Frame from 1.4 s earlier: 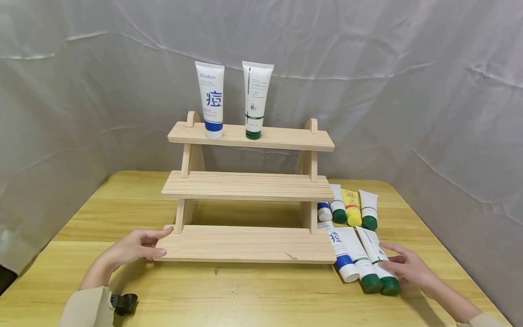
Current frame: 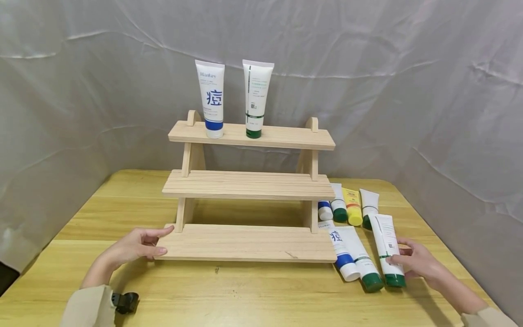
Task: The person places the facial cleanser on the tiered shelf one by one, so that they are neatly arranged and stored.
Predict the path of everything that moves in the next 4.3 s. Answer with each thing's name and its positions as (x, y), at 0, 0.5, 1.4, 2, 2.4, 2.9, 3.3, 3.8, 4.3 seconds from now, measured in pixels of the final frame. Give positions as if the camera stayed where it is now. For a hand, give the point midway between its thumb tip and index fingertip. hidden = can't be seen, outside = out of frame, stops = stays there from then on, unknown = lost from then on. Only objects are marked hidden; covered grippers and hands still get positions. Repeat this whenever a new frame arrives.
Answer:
white tube with green cap and printed label: (387, 250) (388, 228) (379, 199) (368, 178) (359, 163) (346, 144) (338, 127) (325, 112) (313, 101)
right hand: (393, 250) (393, 228) (381, 199) (368, 178) (363, 162) (347, 147) (339, 130) (324, 116) (310, 108)

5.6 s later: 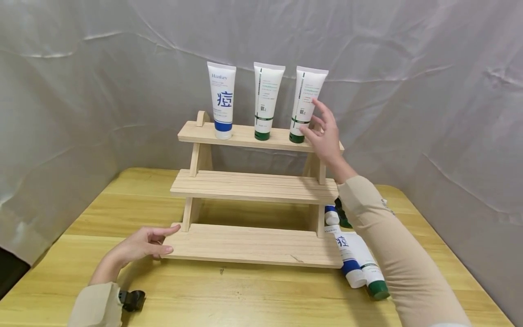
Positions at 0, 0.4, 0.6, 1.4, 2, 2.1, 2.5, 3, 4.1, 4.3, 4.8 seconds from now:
right hand: (308, 114) (318, 121) (322, 126) (337, 152) (352, 178) (354, 182) (362, 199) (372, 224) (374, 255) (372, 256) (367, 257)

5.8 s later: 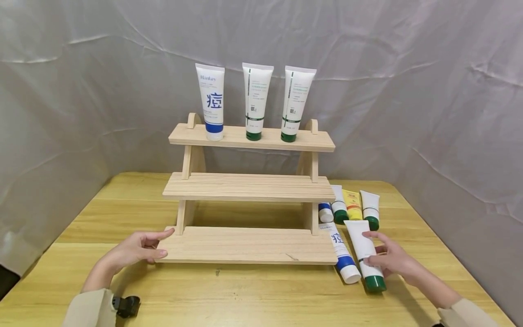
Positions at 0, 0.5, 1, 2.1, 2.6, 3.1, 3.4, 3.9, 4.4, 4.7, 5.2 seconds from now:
plain white tube with green cap: (366, 256) (366, 244) (356, 235) (342, 218) (329, 207) (306, 197) (294, 194) (277, 184) (262, 173) (252, 162) (234, 152)
right hand: (366, 247) (365, 236) (356, 228) (343, 212) (331, 203) (307, 195) (295, 192) (277, 182) (261, 172) (251, 161) (233, 156)

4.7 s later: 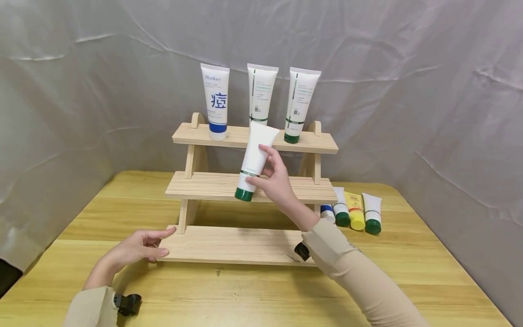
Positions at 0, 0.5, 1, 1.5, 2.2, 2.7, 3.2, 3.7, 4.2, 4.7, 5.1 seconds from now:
plain white tube with green cap: (255, 163) (238, 152) (227, 151) (217, 152) stops
right hand: (255, 162) (237, 156) (227, 155) (218, 157) (216, 165) (218, 165) (232, 167) (255, 174) (274, 182) (291, 191) (306, 202)

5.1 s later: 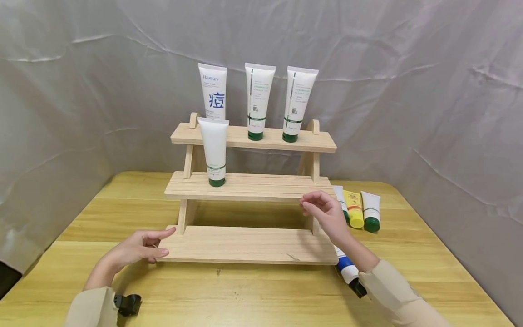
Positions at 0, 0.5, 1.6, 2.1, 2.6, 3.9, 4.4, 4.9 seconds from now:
white tube with blue band and blue character: (342, 257) (342, 257) (342, 257) (342, 257) (342, 251) (348, 255) (355, 240) (362, 218)
right hand: (305, 201) (321, 209) (347, 233) (342, 238) (339, 243) (347, 248) (355, 233) (363, 212)

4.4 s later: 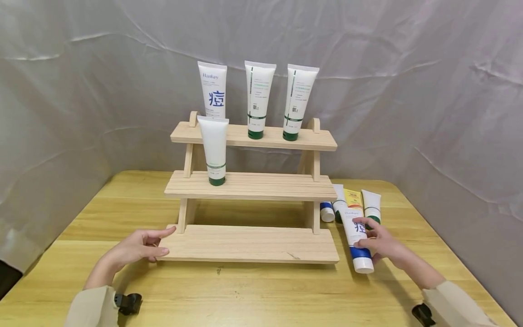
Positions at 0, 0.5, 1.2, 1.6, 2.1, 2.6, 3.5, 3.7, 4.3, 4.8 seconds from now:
white tube with blue band and blue character: (357, 240) (365, 217) (354, 189) (344, 180) (330, 167) (311, 162) (271, 153) (266, 152) (257, 150) (251, 152)
right hand: (355, 232) (363, 211) (354, 185) (344, 175) (331, 166) (310, 162) (268, 154) (264, 153) (254, 153) (248, 157)

